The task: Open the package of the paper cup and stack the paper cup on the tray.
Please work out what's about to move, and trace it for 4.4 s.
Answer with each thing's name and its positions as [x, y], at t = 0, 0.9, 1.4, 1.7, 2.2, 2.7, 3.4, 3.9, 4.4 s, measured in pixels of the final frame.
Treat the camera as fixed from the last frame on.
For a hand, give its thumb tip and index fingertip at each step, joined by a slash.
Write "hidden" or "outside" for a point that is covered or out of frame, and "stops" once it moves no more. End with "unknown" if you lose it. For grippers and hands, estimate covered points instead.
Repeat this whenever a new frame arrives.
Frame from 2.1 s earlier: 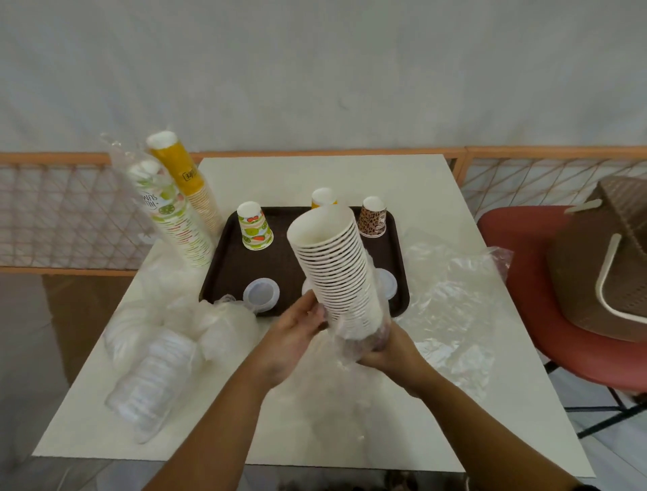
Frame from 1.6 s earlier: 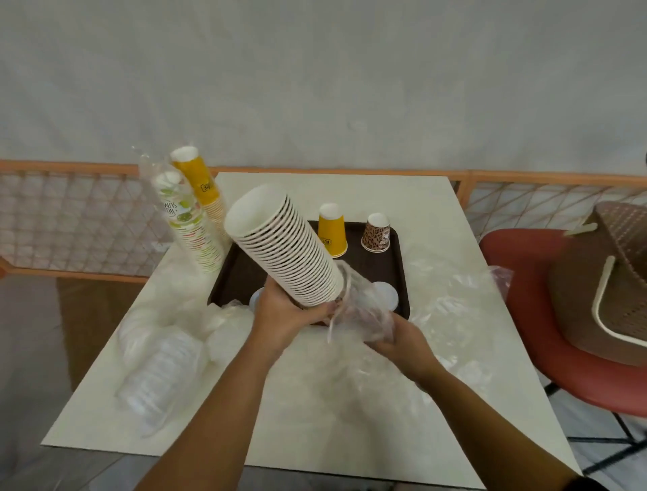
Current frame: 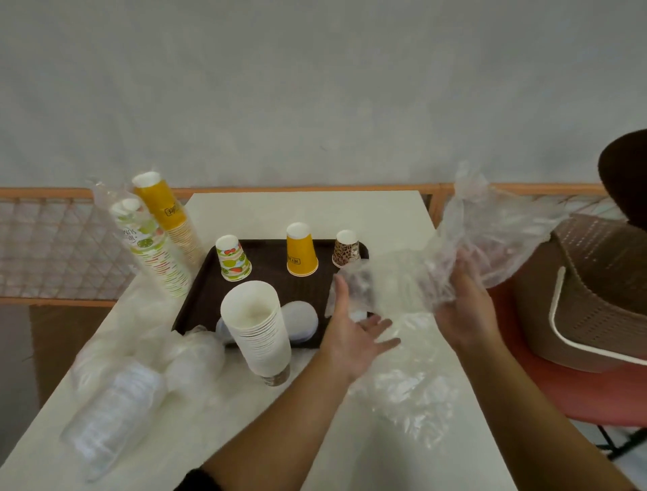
clear plastic cup sleeve: [455, 258] [436, 230] [419, 251] [413, 313] [403, 333] stops
stack of leopard-print paper cups: [260, 334] [260, 334] [260, 334] [260, 334] [260, 334] [260, 334] [269, 322] [289, 318] [291, 318]
leopard-print paper cup: hidden hidden hidden hidden hidden hidden hidden [280, 271] [288, 238]
left hand: [342, 274]/[370, 292] [445, 198]/[451, 214] [425, 171]/[396, 178] [418, 269]/[399, 251] [402, 261]/[391, 246] [336, 206]/[300, 167] [298, 356]/[275, 318] [322, 313]/[299, 258] [318, 291]/[297, 257]
right hand: [431, 271]/[434, 243] [413, 248]/[436, 202] [430, 316]/[435, 274] [399, 285]/[409, 273] [394, 286]/[404, 263] [291, 318]/[293, 276] [249, 330]/[246, 264] [282, 300]/[290, 253] [316, 259]/[301, 220]

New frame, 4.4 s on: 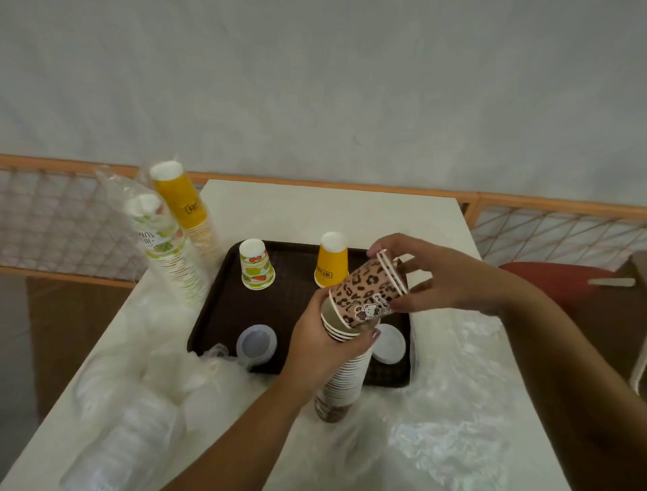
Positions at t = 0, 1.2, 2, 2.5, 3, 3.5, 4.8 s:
stack of leopard-print paper cups: [344, 370] [348, 337] [348, 363] [349, 354] [352, 345] [355, 349] [356, 354]
leopard-print paper cup: [368, 291] [384, 258] [388, 254] [388, 254] [388, 254] hidden hidden
leopard-print paper cup: hidden hidden [350, 308] [386, 282] [390, 241] [381, 262] [384, 265]
left hand: [376, 335]/[350, 290] [367, 326]/[344, 282] [379, 333]/[337, 281] [374, 328]/[338, 280] [373, 333]/[344, 286] [381, 339]/[348, 291] [379, 336]/[348, 297]
right hand: [384, 305]/[367, 251] [372, 258]/[394, 225] [337, 328]/[321, 282] [387, 320]/[364, 268] [373, 250]/[395, 222] [373, 251]/[386, 224] [378, 245]/[393, 221]

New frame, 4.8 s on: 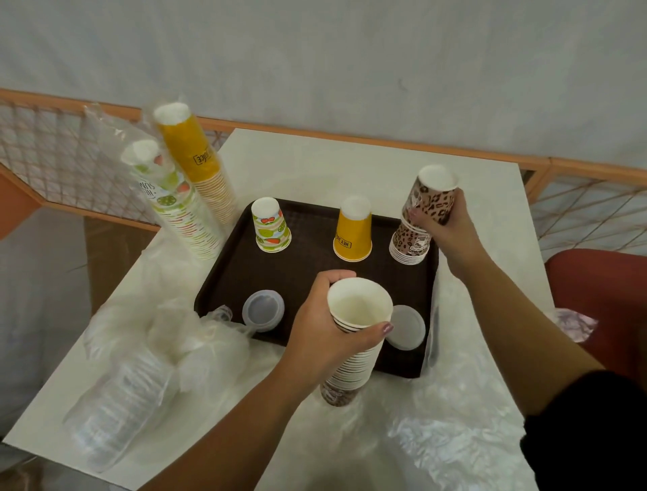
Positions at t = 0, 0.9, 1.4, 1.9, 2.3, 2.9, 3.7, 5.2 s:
stack of leopard-print paper cups: [353, 349] [351, 348] [353, 364] [350, 353] [350, 345] [350, 351] [352, 364] [356, 353]
leopard-print paper cup: [430, 198] [405, 228] [405, 228] [405, 228] [405, 228] hidden hidden hidden
leopard-print paper cup: hidden [353, 304] [357, 307] [405, 219] [411, 203] [414, 225] [414, 225] hidden
leopard-print paper cup: hidden hidden hidden hidden hidden hidden [367, 294] [420, 216]
left hand: [387, 328]/[356, 279] [385, 333]/[351, 277] [393, 335]/[354, 278] [387, 331]/[352, 275] [384, 330]/[349, 272] [387, 336]/[349, 271] [386, 333]/[353, 284] [393, 341]/[357, 283]
right hand: [406, 216]/[430, 188] [341, 286]/[339, 259] [354, 311]/[344, 244] [392, 249]/[404, 199] [402, 206]/[424, 175] [410, 228]/[422, 207] [361, 296]/[349, 243] [359, 242]/[359, 218]

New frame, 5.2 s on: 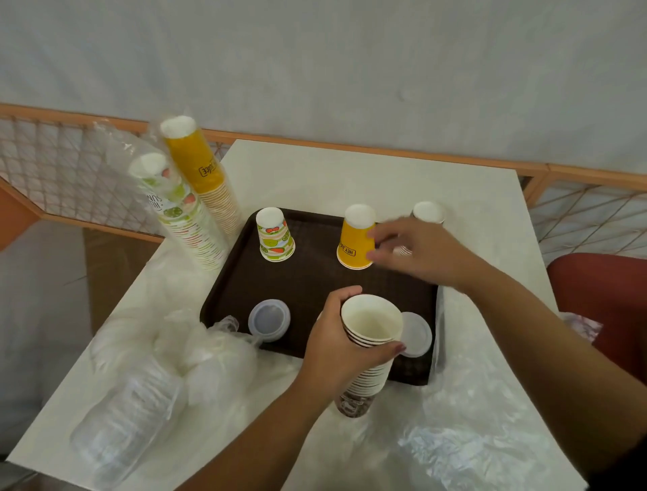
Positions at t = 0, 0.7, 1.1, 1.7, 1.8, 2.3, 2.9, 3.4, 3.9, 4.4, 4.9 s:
stack of leopard-print paper cups: [366, 361] [369, 382] [365, 366] [365, 362] [366, 362] [366, 370] [370, 376] [368, 362] [366, 360] [371, 368] [374, 378]
leopard-print paper cup: [371, 322] [392, 329] [418, 229] [421, 224] [425, 224] [425, 224] [425, 224] [425, 224] hidden hidden hidden
leopard-print paper cup: hidden hidden hidden hidden hidden [370, 325] [377, 313] [409, 288] [431, 209] [424, 221] [424, 221]
left hand: [403, 349]/[366, 291] [407, 356]/[370, 308] [398, 343]/[362, 299] [397, 346]/[360, 294] [398, 348]/[361, 296] [402, 350]/[358, 282] [402, 352]/[363, 288] [403, 343]/[365, 288] [394, 344]/[362, 289] [404, 356]/[369, 290] [404, 356]/[379, 313]
right hand: [366, 251]/[365, 227] [398, 328]/[374, 272] [394, 257]/[409, 210] [415, 213]/[420, 189] [413, 215]/[424, 185] [347, 345]/[340, 288] [364, 329]/[358, 283] [419, 327]/[393, 277] [414, 211]/[450, 177] [392, 239]/[405, 200] [361, 348]/[351, 298]

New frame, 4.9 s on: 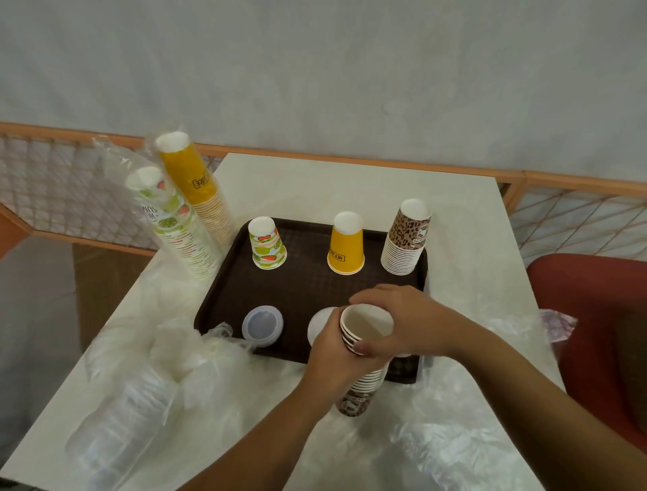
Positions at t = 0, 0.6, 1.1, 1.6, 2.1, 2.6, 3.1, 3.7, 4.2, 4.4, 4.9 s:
leopard-print paper cup: [366, 326] [409, 211] [409, 218] [410, 219] [410, 219] [410, 219] hidden hidden hidden hidden hidden
leopard-print paper cup: hidden hidden hidden [363, 331] [385, 317] [425, 183] [413, 213] [413, 213] [413, 213] [413, 213] hidden
leopard-print paper cup: hidden hidden hidden hidden hidden hidden hidden [362, 338] [384, 297] [420, 182] [409, 211]
left hand: [392, 353]/[367, 312] [385, 349]/[357, 306] [386, 351]/[356, 307] [390, 359]/[355, 301] [396, 360]/[362, 305] [391, 358]/[357, 305] [391, 363]/[357, 306] [389, 366]/[362, 324] [389, 361]/[359, 321] [389, 359]/[358, 320] [392, 366]/[361, 317]
right hand: [350, 346]/[340, 300] [390, 235]/[406, 196] [404, 201]/[411, 179] [349, 351]/[336, 310] [404, 339]/[369, 289] [399, 209]/[425, 169] [401, 210]/[414, 177] [345, 357]/[341, 308] [386, 330]/[372, 275] [396, 205]/[421, 168] [407, 193]/[411, 172]

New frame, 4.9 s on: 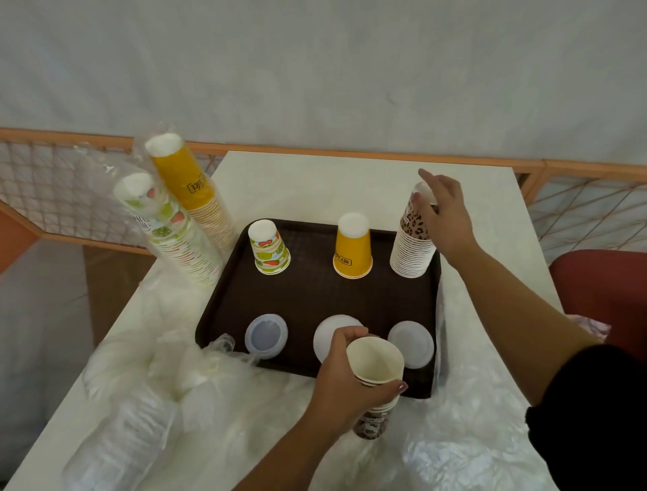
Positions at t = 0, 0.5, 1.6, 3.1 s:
stack of leopard-print paper cups: [374, 388] [374, 405] [377, 392] [375, 411]
leopard-print paper cup: hidden [371, 360] [399, 306] [428, 209]
left hand: [404, 386]/[369, 331] [410, 392]/[368, 319] [403, 382]/[377, 339] [405, 398]/[380, 348]
right hand: [417, 192]/[422, 169] [346, 379]/[354, 316] [411, 338]/[390, 293] [363, 377]/[352, 322]

